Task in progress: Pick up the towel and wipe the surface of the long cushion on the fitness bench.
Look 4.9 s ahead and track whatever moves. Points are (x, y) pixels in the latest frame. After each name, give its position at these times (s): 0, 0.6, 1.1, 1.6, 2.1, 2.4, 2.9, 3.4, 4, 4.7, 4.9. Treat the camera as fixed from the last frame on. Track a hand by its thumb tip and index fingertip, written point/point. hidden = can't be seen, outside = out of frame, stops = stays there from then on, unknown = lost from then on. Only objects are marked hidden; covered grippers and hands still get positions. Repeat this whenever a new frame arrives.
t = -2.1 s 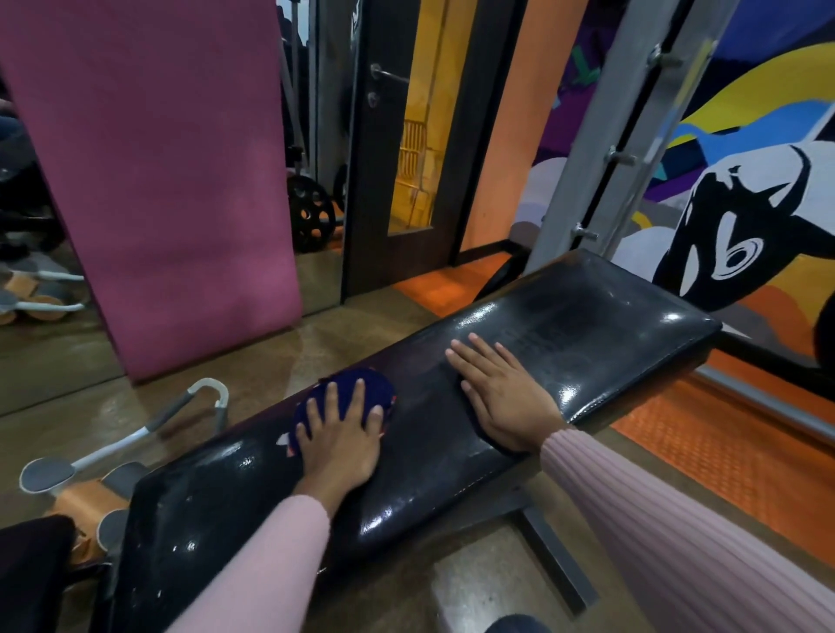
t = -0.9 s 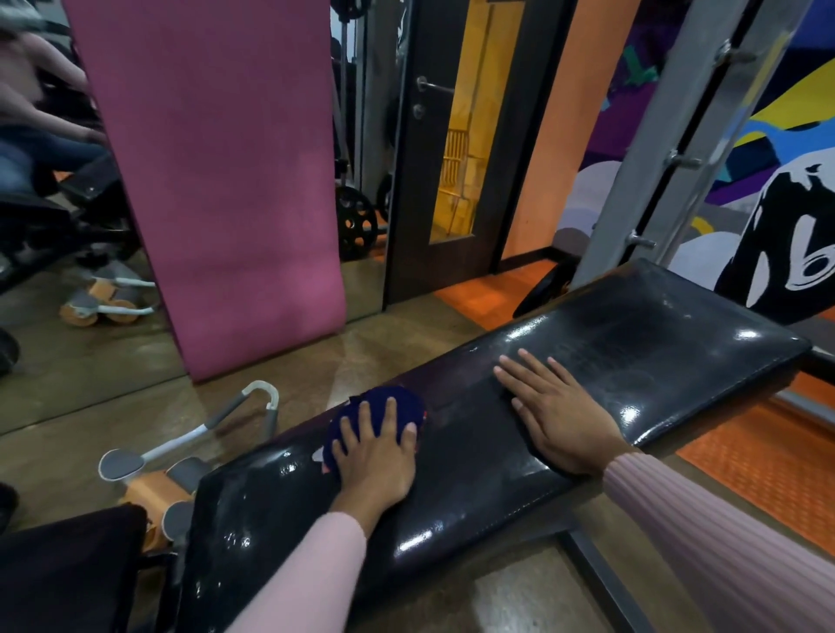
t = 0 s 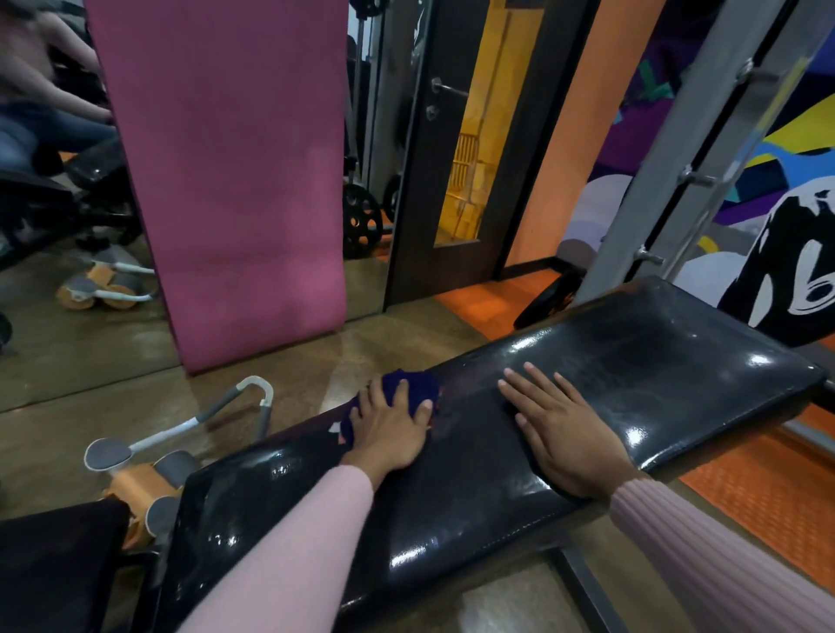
dark blue towel: (391, 403) (380, 408) (368, 412) (370, 418) (370, 427) (392, 414) (386, 419) (386, 417) (362, 422) (386, 471) (401, 450)
left hand: (426, 400)/(402, 378) (405, 404)/(386, 383) (394, 408)/(375, 387) (397, 414)/(376, 391) (397, 427)/(373, 400) (418, 415)/(397, 389) (417, 421)/(395, 394) (416, 417)/(393, 392) (392, 416)/(366, 394) (424, 472)/(390, 433) (438, 449)/(404, 415)
right hand: (523, 413)/(502, 377) (521, 413)/(503, 380) (521, 412)/(504, 379) (520, 413)/(503, 381) (506, 432)/(497, 406) (484, 444)/(467, 413) stops

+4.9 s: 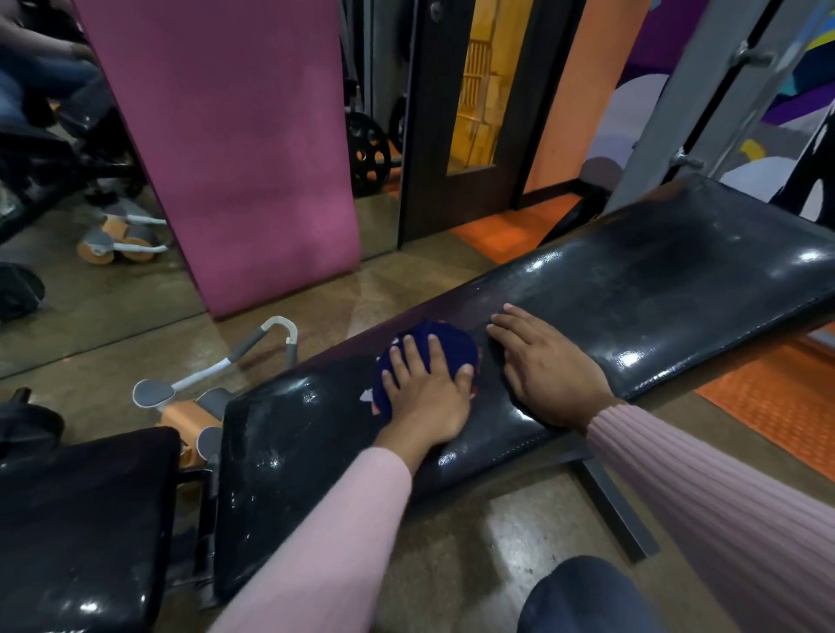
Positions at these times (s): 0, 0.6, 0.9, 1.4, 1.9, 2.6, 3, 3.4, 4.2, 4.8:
dark blue towel: (425, 367) (414, 370) (450, 417) (442, 432) (431, 438) (428, 420) (435, 432) (407, 458) (362, 414) (358, 407)
left hand: (462, 364)/(426, 335) (450, 364)/(415, 337) (500, 426)/(455, 378) (494, 444)/(447, 390) (478, 446)/(434, 395) (464, 422)/(431, 378) (484, 437)/(444, 389) (449, 468)/(415, 436) (400, 403)/(363, 376) (396, 402)/(364, 372)
right hand: (505, 355)/(494, 327) (504, 355)/(493, 327) (505, 357)/(490, 330) (504, 357)/(491, 331) (504, 357)/(492, 330) (505, 358)/(492, 331) (505, 357)/(492, 331) (505, 357)/(492, 332) (509, 363)/(492, 334) (481, 373)/(479, 344)

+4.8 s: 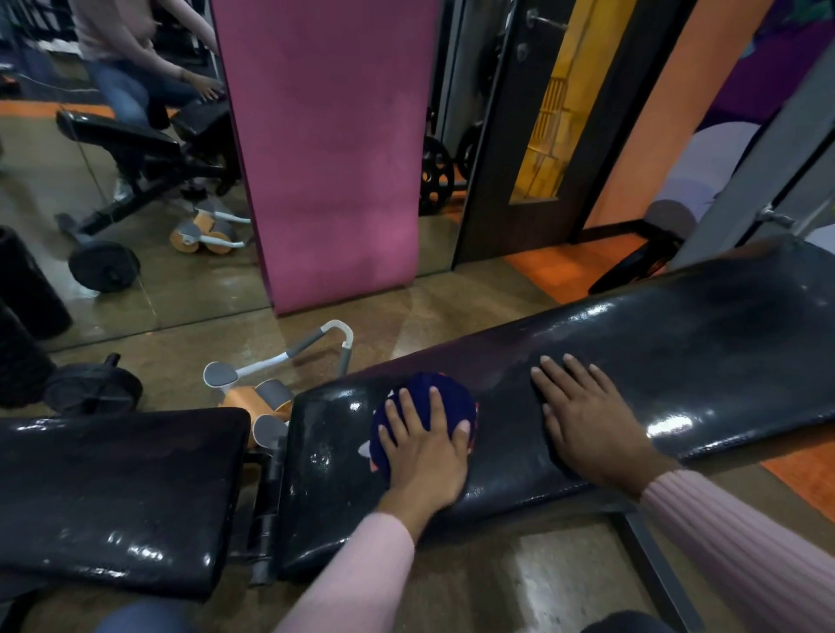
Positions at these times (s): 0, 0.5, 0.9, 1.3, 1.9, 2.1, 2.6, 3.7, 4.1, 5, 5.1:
dark blue towel: (423, 419) (407, 414) (431, 406) (456, 418) (439, 394) (403, 406) (390, 394) (369, 394) (398, 374) (387, 407) (398, 392)
left hand: (461, 421)/(431, 387) (441, 409)/(410, 381) (467, 406)/(437, 375) (494, 417)/(465, 382) (472, 394)/(447, 364) (435, 402)/(408, 374) (421, 389)/(395, 365) (398, 388)/(375, 364) (427, 370)/(406, 348) (419, 404)/(401, 373) (429, 390)/(413, 361)
right hand: (548, 405)/(545, 377) (548, 406)/(541, 373) (546, 408)/(539, 374) (547, 409)/(536, 371) (545, 404)/(531, 366) (544, 403)/(530, 366) (483, 399)/(466, 359) (476, 408)/(462, 372) (470, 443)/(454, 418) (468, 444)/(452, 411) (468, 445)/(451, 409)

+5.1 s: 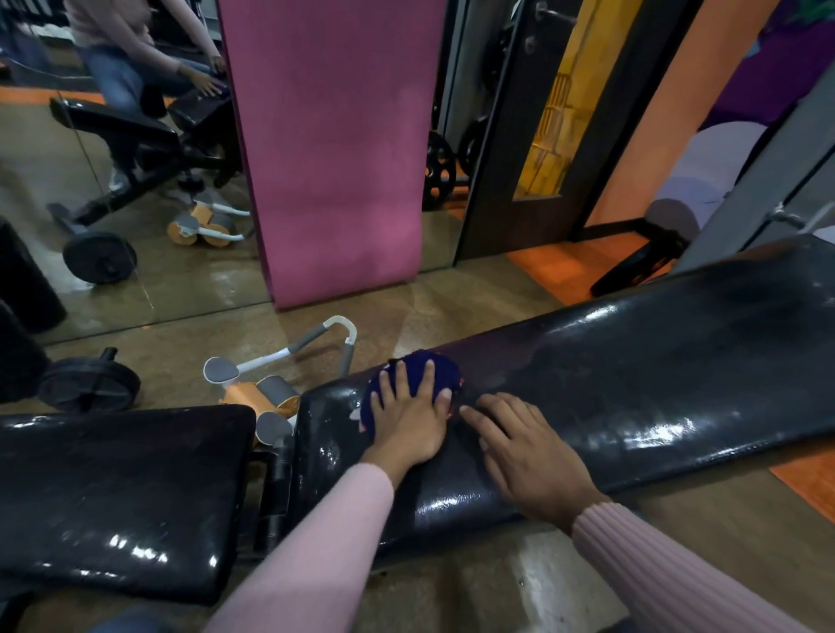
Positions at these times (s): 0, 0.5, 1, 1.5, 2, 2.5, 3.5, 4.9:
dark blue towel: (410, 390) (409, 398) (382, 420) (352, 419) (323, 419) (325, 411) (345, 409) (369, 485)
left hand: (442, 389)/(425, 358) (442, 399)/(428, 365) (416, 412)/(394, 383) (384, 410)/(362, 386) (348, 414)/(326, 394) (351, 407)/(330, 387) (380, 403)/(360, 380) (410, 496)/(391, 446)
right hand: (486, 446)/(467, 409) (484, 445)/(466, 408) (481, 444)/(466, 407) (483, 444)/(468, 408) (482, 444)/(467, 410) (479, 445)/(463, 407) (481, 446)/(464, 411) (469, 450)/(463, 412)

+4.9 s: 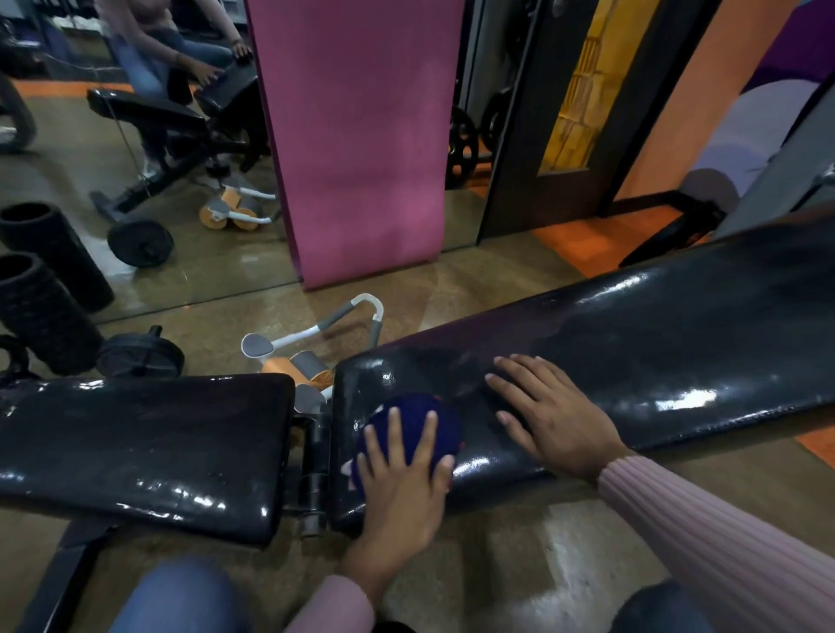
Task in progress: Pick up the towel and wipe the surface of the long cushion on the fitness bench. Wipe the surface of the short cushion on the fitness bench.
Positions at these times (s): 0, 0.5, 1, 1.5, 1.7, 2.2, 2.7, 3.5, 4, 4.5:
dark blue towel: (406, 442) (388, 436) (380, 458) (378, 463) (446, 456) (448, 468) (417, 479) (392, 446) (388, 442) (386, 437)
left hand: (445, 452)/(426, 408) (424, 439)/(402, 404) (421, 451)/(394, 420) (409, 456)/(384, 423) (496, 466)/(470, 417) (490, 478)/(471, 444) (459, 493)/(441, 449) (427, 431)/(407, 403) (423, 433)/(407, 401) (416, 484)/(399, 423)
right hand: (501, 411)/(494, 377) (501, 409)/(495, 376) (504, 407)/(499, 375) (504, 408)/(498, 375) (504, 410)/(498, 376) (504, 409)/(498, 376) (506, 408)/(499, 376) (504, 404)/(498, 377) (492, 408)/(484, 387) (395, 455)/(359, 423)

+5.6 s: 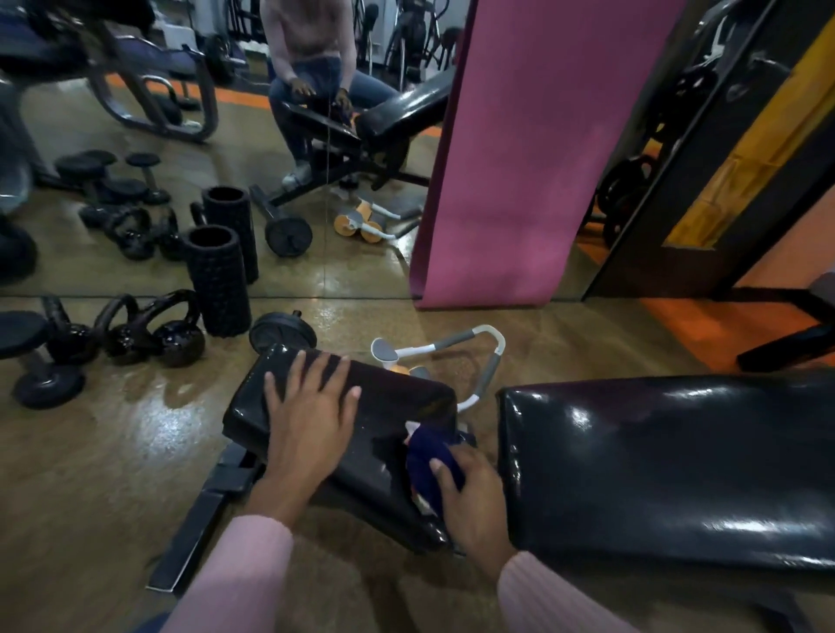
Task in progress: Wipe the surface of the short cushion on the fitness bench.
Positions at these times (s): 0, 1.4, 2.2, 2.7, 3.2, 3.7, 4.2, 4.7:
dark blue towel: (434, 463) (438, 454) (445, 486) (450, 463) (434, 455) (438, 450) (438, 439) (442, 435)
left hand: (356, 385)/(345, 354) (314, 388)/(300, 360) (300, 371)/(301, 355) (314, 388)/(300, 359) (315, 385)/(297, 359) (294, 377)/(276, 359) stops
right hand: (435, 458)/(437, 448) (438, 459)/(429, 422) (436, 493)/(444, 452) (443, 471)/(449, 432) (429, 463)/(428, 424) (438, 456)/(435, 417) (436, 449)/(430, 414) (441, 448)/(431, 415)

